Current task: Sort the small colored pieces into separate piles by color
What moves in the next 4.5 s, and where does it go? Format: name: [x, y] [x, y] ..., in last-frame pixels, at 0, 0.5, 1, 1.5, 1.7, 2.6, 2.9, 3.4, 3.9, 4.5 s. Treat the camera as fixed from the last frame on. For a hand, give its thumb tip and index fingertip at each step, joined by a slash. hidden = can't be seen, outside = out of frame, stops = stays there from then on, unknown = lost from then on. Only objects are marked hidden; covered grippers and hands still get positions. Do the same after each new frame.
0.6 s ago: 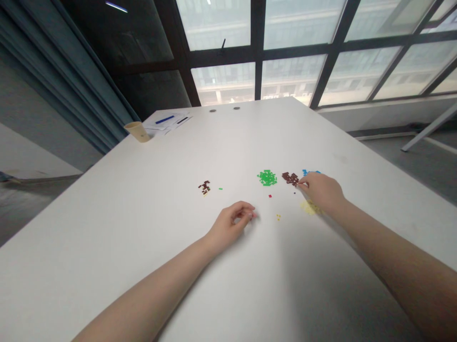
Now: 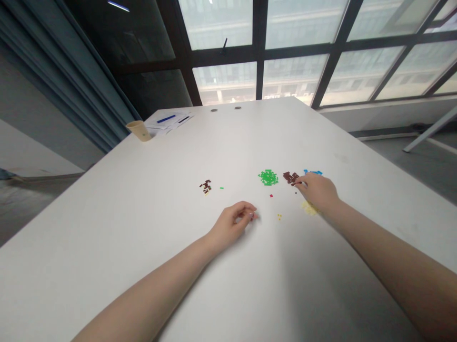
small brown piece: hidden hidden hidden hidden hidden [242, 205] [242, 207] [260, 229] [266, 220] [294, 172]
left hand: [252, 214]/[256, 213] [242, 203]/[246, 203] [207, 187]/[211, 184] [209, 188]/[211, 189] [210, 186]/[214, 185] [238, 200]/[243, 203] [238, 199]/[243, 204] [256, 219]/[262, 229] [261, 222]/[270, 232] [256, 216]/[260, 222]
right hand: [296, 183]/[296, 185] [297, 182]/[297, 185] [281, 197]/[282, 200] [271, 214]/[274, 218] [271, 215]/[274, 219] [268, 222]/[273, 226] [269, 221]/[272, 225] [266, 234]/[259, 227] [271, 221]/[267, 220] [295, 170]/[294, 172]

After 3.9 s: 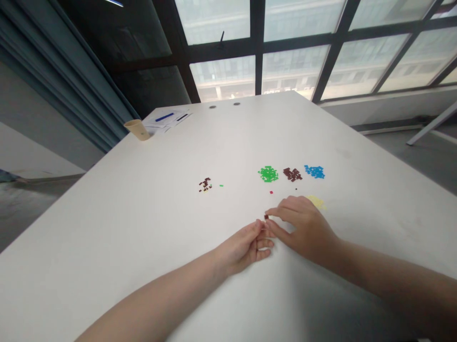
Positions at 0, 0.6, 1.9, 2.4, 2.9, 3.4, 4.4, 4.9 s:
small brown piece: [266, 217] [294, 168] hidden hidden hidden hidden hidden hidden
small brown piece: hidden hidden hidden hidden [216, 185] [237, 198] [266, 231] [271, 220]
left hand: [261, 219]/[271, 228] [256, 213]/[260, 219] [212, 188]/[211, 187] [212, 188]/[212, 188] [217, 188]/[219, 182] [240, 201]/[239, 196] [270, 236]/[268, 233] [268, 233]/[267, 219]
right hand: [271, 218]/[268, 217] [296, 166]/[294, 167] [267, 239]/[272, 245] [268, 242]/[273, 248] [267, 246]/[272, 251] [267, 249]/[274, 254] [275, 235]/[266, 230] [277, 217]/[271, 218]

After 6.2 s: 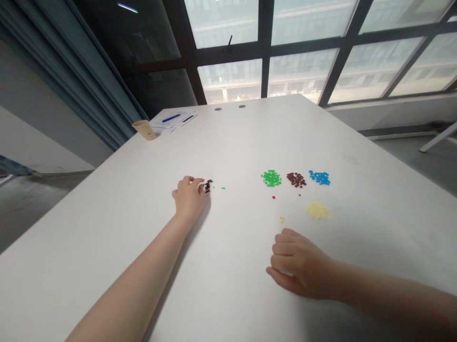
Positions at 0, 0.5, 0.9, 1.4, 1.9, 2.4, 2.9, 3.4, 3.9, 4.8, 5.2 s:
small brown piece: hidden hidden hidden hidden [256, 219] [264, 228] [267, 233] [305, 168] [298, 171] hidden hidden
left hand: [202, 185]/[205, 181] [207, 186]/[209, 185] [206, 185]/[209, 184] [242, 196]/[243, 199] [257, 218]/[257, 213] [262, 227]/[263, 223] [270, 237]/[265, 231] [267, 232]/[262, 228] [267, 231]/[262, 228] [200, 185]/[207, 178] [209, 185]/[211, 184]
right hand: [270, 270]/[285, 275] [270, 262]/[284, 269] [269, 262]/[283, 269] [270, 263]/[283, 269] [270, 263]/[281, 270] [278, 235]/[273, 229] [274, 237]/[269, 237] [306, 167]/[306, 168] [300, 170]/[299, 171] [264, 261]/[276, 269] [265, 265]/[275, 271]

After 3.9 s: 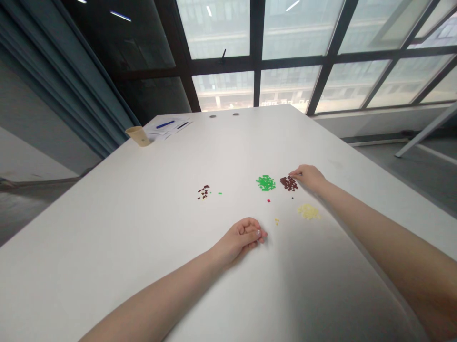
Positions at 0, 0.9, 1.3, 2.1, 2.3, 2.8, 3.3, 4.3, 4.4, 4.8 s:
small brown piece: hidden hidden hidden [219, 188] [242, 203] [253, 223] [260, 236] [288, 179] [288, 179] hidden
left hand: [263, 232]/[259, 230] [197, 191]/[203, 184] [205, 191]/[207, 190] [219, 190]/[217, 185] [240, 208]/[241, 204] [250, 229]/[257, 224] [253, 240]/[262, 241] [231, 201]/[232, 198] [231, 201]/[233, 199] [223, 196]/[225, 193]
right hand: [292, 174]/[290, 175] [262, 262]/[273, 269] [262, 266]/[272, 271] [260, 266]/[272, 271] [261, 266]/[271, 271] [262, 264]/[272, 270] [267, 241]/[267, 242] [290, 178]/[290, 180] [289, 178]/[289, 180] [294, 172]/[290, 174]

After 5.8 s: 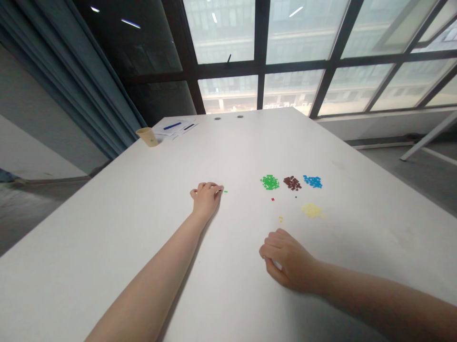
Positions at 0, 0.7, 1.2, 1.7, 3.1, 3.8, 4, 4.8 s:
small brown piece: hidden hidden hidden [250, 197] [273, 223] [295, 175] [292, 176] hidden
left hand: [220, 192]/[224, 189] [218, 194]/[218, 195] [218, 192]/[223, 190] [249, 201]/[250, 195] [270, 227]/[269, 224] [231, 197]/[235, 195] [230, 197]/[234, 195] [205, 188]/[210, 182]
right hand: [270, 260]/[270, 265] [271, 261]/[269, 266] [271, 261]/[269, 266] [271, 261]/[270, 266] [274, 225]/[271, 224] [298, 175]/[295, 175] [296, 176]/[293, 176] [256, 298]/[272, 297]

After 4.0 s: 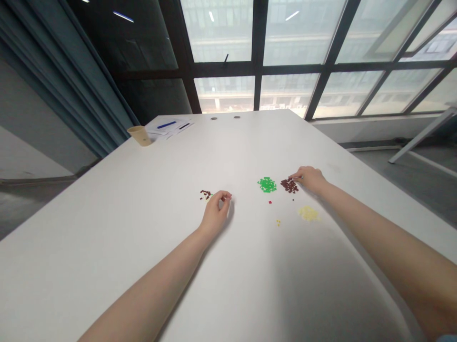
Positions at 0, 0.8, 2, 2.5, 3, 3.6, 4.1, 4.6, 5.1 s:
small brown piece: hidden hidden hidden [249, 208] [256, 217] [261, 231] [287, 187] [282, 185] hidden
left hand: [228, 200]/[231, 198] [201, 190]/[206, 185] [211, 195]/[214, 193] [247, 211]/[251, 207] [254, 220]/[258, 217] [263, 235]/[267, 235] [259, 226]/[260, 218] [258, 226]/[259, 219] [239, 208]/[242, 207]
right hand: [294, 178]/[290, 178] [255, 307]/[271, 305] [251, 315]/[266, 310] [254, 313]/[268, 309] [254, 313]/[267, 307] [270, 235]/[264, 234] [289, 189]/[285, 188] [284, 187]/[281, 187] [281, 200]/[276, 203]

